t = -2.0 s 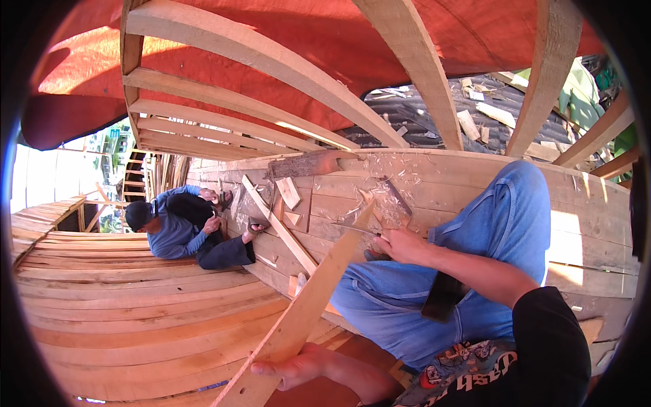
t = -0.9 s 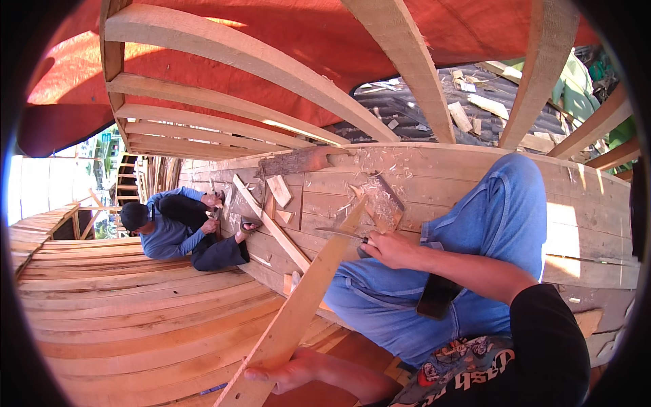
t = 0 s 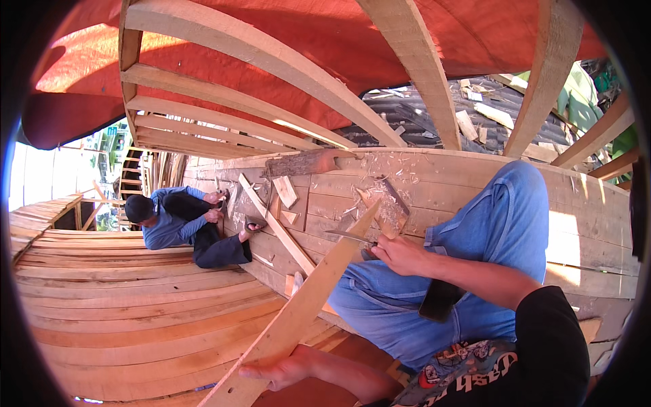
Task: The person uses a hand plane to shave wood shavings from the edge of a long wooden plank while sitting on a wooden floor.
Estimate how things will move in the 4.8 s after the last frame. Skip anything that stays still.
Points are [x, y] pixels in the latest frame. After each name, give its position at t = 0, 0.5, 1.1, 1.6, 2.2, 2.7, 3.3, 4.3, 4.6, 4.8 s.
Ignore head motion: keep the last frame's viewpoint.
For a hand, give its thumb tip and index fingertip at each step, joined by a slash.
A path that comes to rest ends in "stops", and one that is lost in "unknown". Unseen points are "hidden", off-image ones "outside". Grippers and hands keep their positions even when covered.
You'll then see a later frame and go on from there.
long tapered wooden plank: [298, 313] [299, 313] [303, 315] [303, 316] [301, 314] [301, 314] [302, 313] [308, 317] stops
knife with dark handle: [361, 239] [378, 221] [366, 235] [373, 226] [368, 230] [370, 230] [370, 227] [377, 217] [378, 216] [384, 214]
left hand: [238, 368]/[228, 364] [239, 367]/[228, 363] [245, 375]/[232, 371] [247, 374]/[231, 373] [242, 372]/[231, 369] [243, 371]/[230, 368] [246, 375]/[230, 368] [253, 381]/[235, 374] [256, 384]/[241, 373] [253, 380]/[237, 368]
right hand: [380, 241]/[389, 240] [389, 230]/[398, 231] [381, 239]/[391, 242] [384, 234]/[394, 236] [381, 235]/[391, 237] [384, 235]/[390, 232] [382, 232]/[392, 234] [391, 222]/[399, 225] [391, 223]/[399, 225] [398, 220]/[406, 224]

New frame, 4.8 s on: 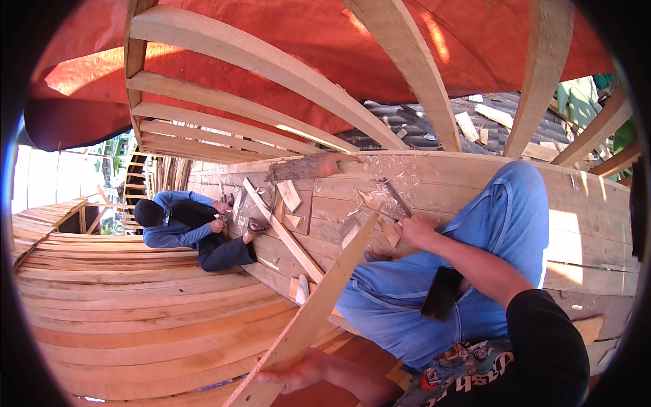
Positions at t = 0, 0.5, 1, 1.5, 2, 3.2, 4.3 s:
left hand: [258, 377]/[242, 366] [253, 373]/[235, 372] [251, 373]/[235, 369] [251, 373]/[234, 366] [252, 373]/[234, 368] [248, 371]/[235, 361] [246, 371]/[234, 368]

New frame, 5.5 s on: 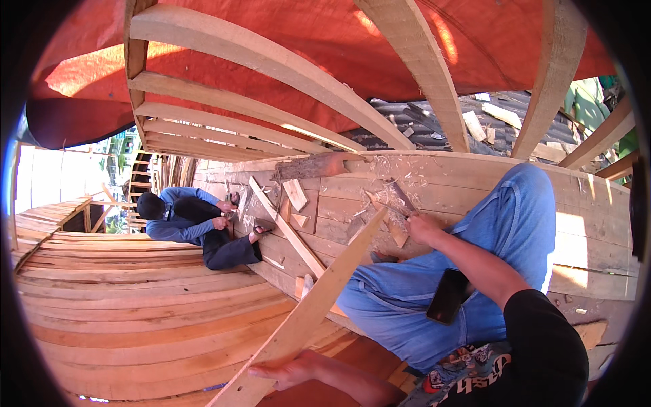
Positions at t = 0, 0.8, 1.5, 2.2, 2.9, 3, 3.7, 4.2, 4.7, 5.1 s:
knife with dark handle: [399, 212] [395, 213] [374, 221] [403, 209] [395, 214] [368, 234] [382, 222] [381, 221] [386, 218] [399, 211]
right hand: [401, 225]/[411, 221] [401, 225]/[406, 222] [398, 229]/[400, 224] [412, 223]/[412, 219] [402, 230]/[404, 221] [389, 243]/[390, 233] [398, 234]/[401, 226] [397, 234]/[401, 229] [407, 230]/[407, 226] [416, 223]/[415, 220]

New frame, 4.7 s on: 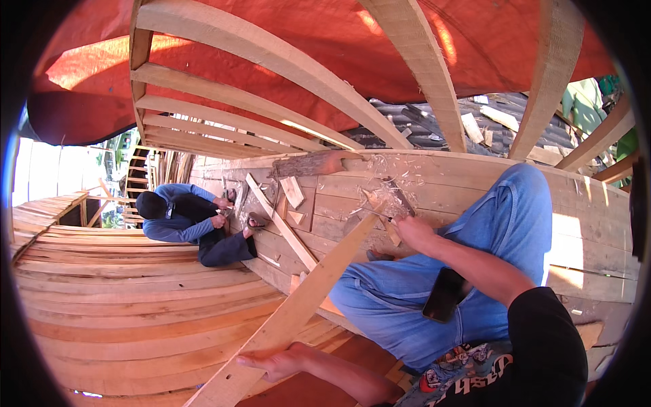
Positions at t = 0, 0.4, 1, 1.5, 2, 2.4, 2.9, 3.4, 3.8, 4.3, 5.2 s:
knife with dark handle: [382, 215] [396, 208] [391, 211] [395, 209] [401, 206] [380, 215] [372, 223] [381, 218] [366, 230] [374, 225] [393, 214]
right hand: [403, 228]/[404, 224] [412, 221]/[411, 218] [407, 224]/[409, 220] [411, 225]/[410, 221] [413, 220]/[414, 217] [401, 228]/[401, 223] [390, 237]/[392, 229] [394, 230]/[397, 223] [392, 242]/[391, 232] [392, 239]/[396, 234] [407, 228]/[407, 223]

